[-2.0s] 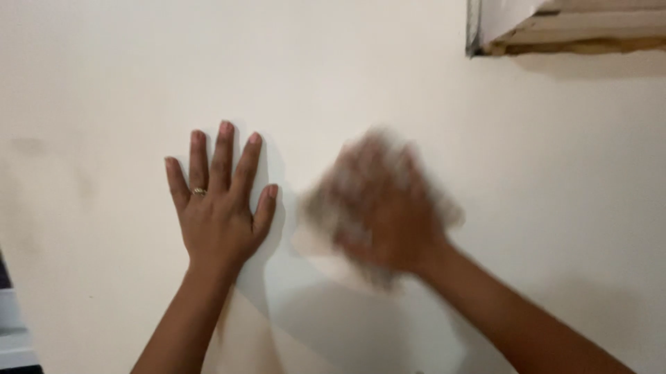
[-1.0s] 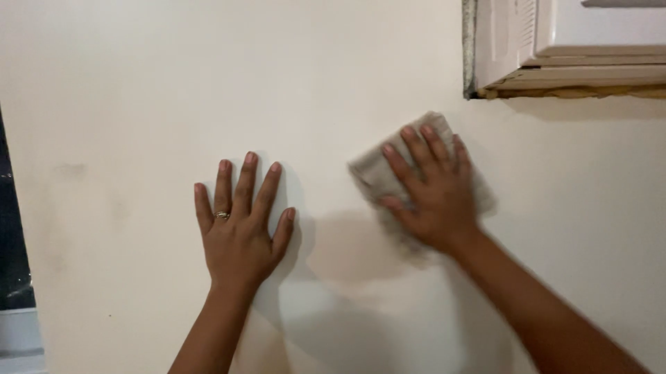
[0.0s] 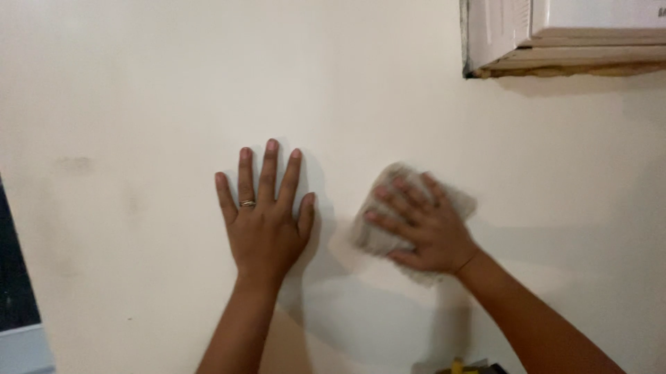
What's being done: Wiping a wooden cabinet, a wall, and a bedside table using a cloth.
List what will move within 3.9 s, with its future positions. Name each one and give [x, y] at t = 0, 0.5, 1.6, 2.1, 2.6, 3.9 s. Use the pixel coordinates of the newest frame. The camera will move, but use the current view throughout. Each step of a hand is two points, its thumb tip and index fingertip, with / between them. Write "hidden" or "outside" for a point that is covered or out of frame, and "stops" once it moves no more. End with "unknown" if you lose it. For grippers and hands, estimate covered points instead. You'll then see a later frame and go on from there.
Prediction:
folded beige-grey cloth: [411, 220] [392, 230] [368, 179] [390, 204] [411, 231] [372, 198]
left hand: [309, 192]/[292, 150] [309, 222]/[304, 180] [294, 214]/[291, 175] [312, 210]/[314, 170] [335, 203]/[339, 163] [240, 201]/[258, 188]
right hand: [378, 250]/[363, 209] [371, 266]/[352, 225] [330, 202]/[329, 155] [366, 235]/[342, 202] [386, 266]/[362, 228] [333, 224]/[323, 183]

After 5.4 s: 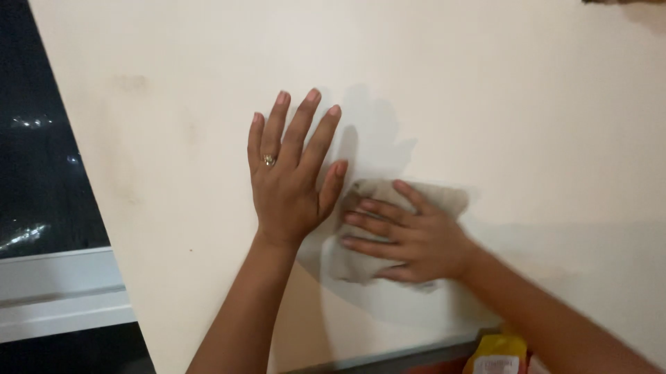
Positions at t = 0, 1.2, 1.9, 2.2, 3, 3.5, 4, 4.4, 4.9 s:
folded beige-grey cloth: [398, 231] [480, 180] [552, 108] [517, 131] [616, 107] [551, 202] [541, 215] [565, 166] [409, 171]
left hand: [348, 164]/[339, 107] [322, 160]/[313, 118] [464, 158]/[462, 114] [457, 162]/[462, 123] [483, 180]/[501, 143] [490, 233]/[511, 204] [512, 236]/[537, 206] [435, 220]/[453, 186] [264, 205]/[261, 154]
right hand: [373, 273]/[341, 237] [441, 213]/[436, 158] [505, 120]/[524, 74] [469, 147]/[495, 92] [566, 120]/[586, 85] [534, 221]/[518, 199] [507, 241]/[505, 213] [529, 186]/[519, 146] [367, 208]/[348, 165]

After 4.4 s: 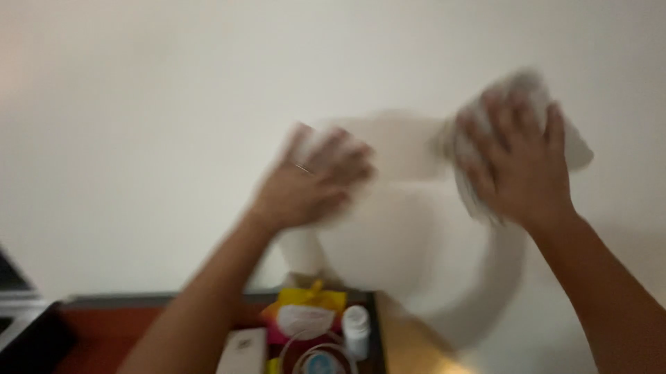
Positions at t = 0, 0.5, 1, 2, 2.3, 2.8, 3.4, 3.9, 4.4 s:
folded beige-grey cloth: [512, 145] [296, 139] [231, 168] [215, 141] [266, 113] [215, 148] [177, 142] [197, 170] [267, 89]
left hand: [353, 195]/[370, 160] [172, 162]/[165, 115] [150, 155]/[137, 111] [160, 163]/[159, 119] [162, 162]/[160, 118] [154, 158]/[148, 115] [141, 155]/[124, 114] [122, 149]/[98, 107] [158, 143]/[138, 102]
right hand: [461, 167]/[461, 117] [255, 174]/[240, 130] [213, 204]/[189, 173] [182, 170]/[175, 134] [248, 145]/[223, 112] [196, 182]/[173, 148] [155, 168]/[136, 145] [181, 198]/[148, 175] [239, 111]/[229, 65]

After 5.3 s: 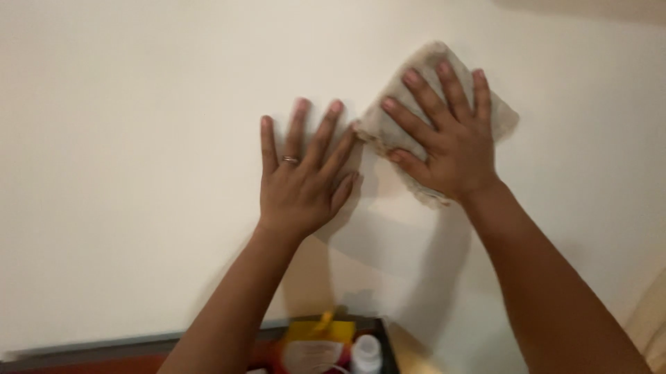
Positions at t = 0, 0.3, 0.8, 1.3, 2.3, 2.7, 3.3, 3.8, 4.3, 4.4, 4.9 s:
folded beige-grey cloth: [435, 122] [422, 108] [437, 271] [384, 167] [377, 82] [361, 114] [398, 75] [407, 198] [421, 208] [479, 220] [389, 212]
left hand: [356, 171]/[351, 121] [342, 160]/[330, 117] [361, 249]/[380, 214] [313, 194]/[316, 148] [278, 184]/[268, 131] [282, 184]/[271, 132] [283, 178]/[273, 127] [287, 185]/[287, 137] [329, 218]/[342, 167] [330, 217]/[344, 168] [343, 217]/[356, 186]
right hand: [384, 153]/[383, 99] [374, 131]/[374, 89] [425, 294]/[401, 278] [350, 182]/[349, 145] [330, 93]/[353, 44] [383, 70]/[356, 75] [364, 77]/[380, 35] [374, 204]/[390, 171] [406, 218]/[424, 186] [469, 219]/[496, 195] [363, 225]/[369, 192]

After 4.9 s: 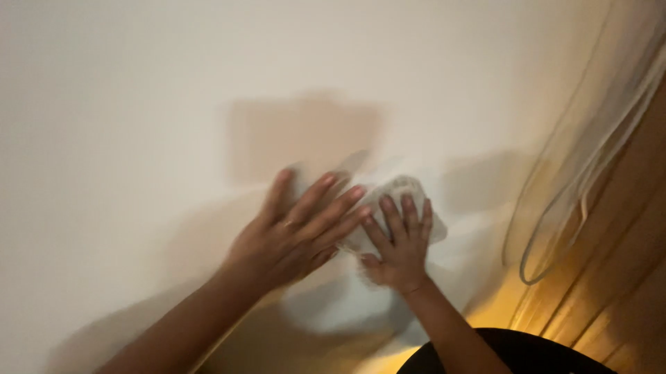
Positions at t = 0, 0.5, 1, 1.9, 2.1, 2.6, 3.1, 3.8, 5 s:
folded beige-grey cloth: [395, 226] [347, 212] [8, 319] outside outside outside outside outside outside
left hand: [346, 243]/[369, 207] [248, 249]/[269, 216] outside unknown
right hand: [362, 244]/[369, 204] [293, 253]/[280, 207] outside outside outside outside outside outside outside

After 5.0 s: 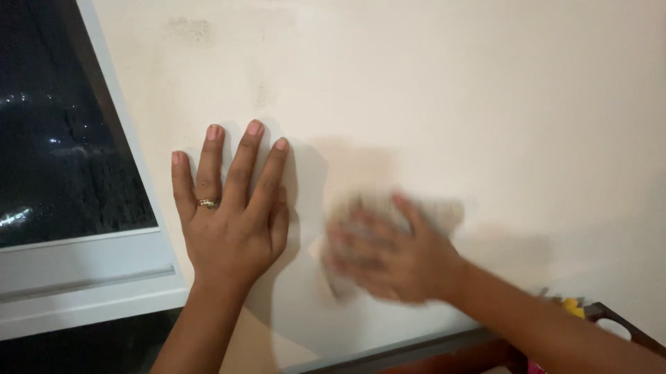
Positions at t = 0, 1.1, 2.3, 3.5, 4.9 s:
folded beige-grey cloth: [385, 241] [537, 142] [570, 48] [625, 60] [334, 164]
left hand: [273, 182]/[280, 135] [329, 211]/[303, 167] [476, 144]/[479, 85] [477, 157]/[487, 104] [359, 218]/[351, 146]
right hand: [354, 275]/[327, 252] [482, 155]/[493, 112] [535, 51]/outside [581, 49]/[633, 0] [319, 206]/[304, 182]

